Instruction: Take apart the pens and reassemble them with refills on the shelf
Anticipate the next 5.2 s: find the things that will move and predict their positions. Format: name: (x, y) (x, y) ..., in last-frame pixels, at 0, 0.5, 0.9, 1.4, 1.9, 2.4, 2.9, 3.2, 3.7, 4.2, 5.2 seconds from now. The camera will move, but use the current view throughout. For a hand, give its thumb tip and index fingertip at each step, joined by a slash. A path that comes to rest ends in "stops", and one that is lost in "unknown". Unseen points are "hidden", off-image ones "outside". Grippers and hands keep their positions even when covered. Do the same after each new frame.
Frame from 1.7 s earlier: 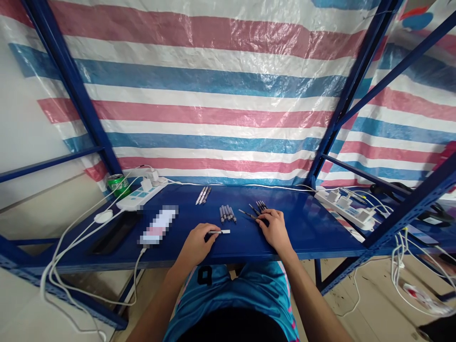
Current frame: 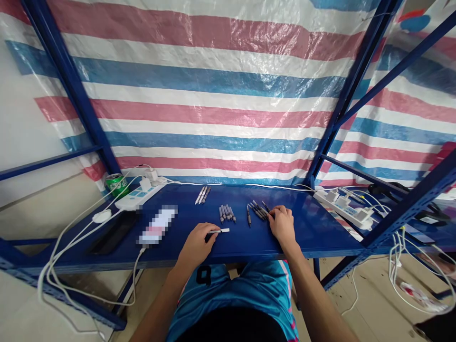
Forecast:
white pen barrel: (219, 231) (218, 228) (220, 231) (221, 227) (225, 221) stops
gray pen grip with refill: hidden (254, 220) (248, 234) (240, 226) (243, 220) (242, 222) (244, 224) (244, 222) stops
dark pen grip with refill: (266, 206) (285, 206) stops
left hand: (217, 233)/(222, 231) (213, 230)/(221, 226) (216, 233)/(224, 230) (221, 227)/(223, 223) (225, 222)/(225, 218) (226, 223)/(225, 219) (228, 226)/(228, 223) (228, 226)/(227, 223) (224, 224)/(224, 220) (224, 224)/(224, 220) (223, 220)/(226, 218)
right hand: (270, 214)/(270, 216) (267, 226)/(265, 225) (261, 235)/(259, 237) (246, 227)/(244, 228) (248, 213)/(246, 226) (247, 215)/(246, 230) (241, 226)/(242, 226) (246, 217)/(242, 221) (246, 221)/(243, 220) (247, 220)/(247, 226) (249, 219)/(247, 222)

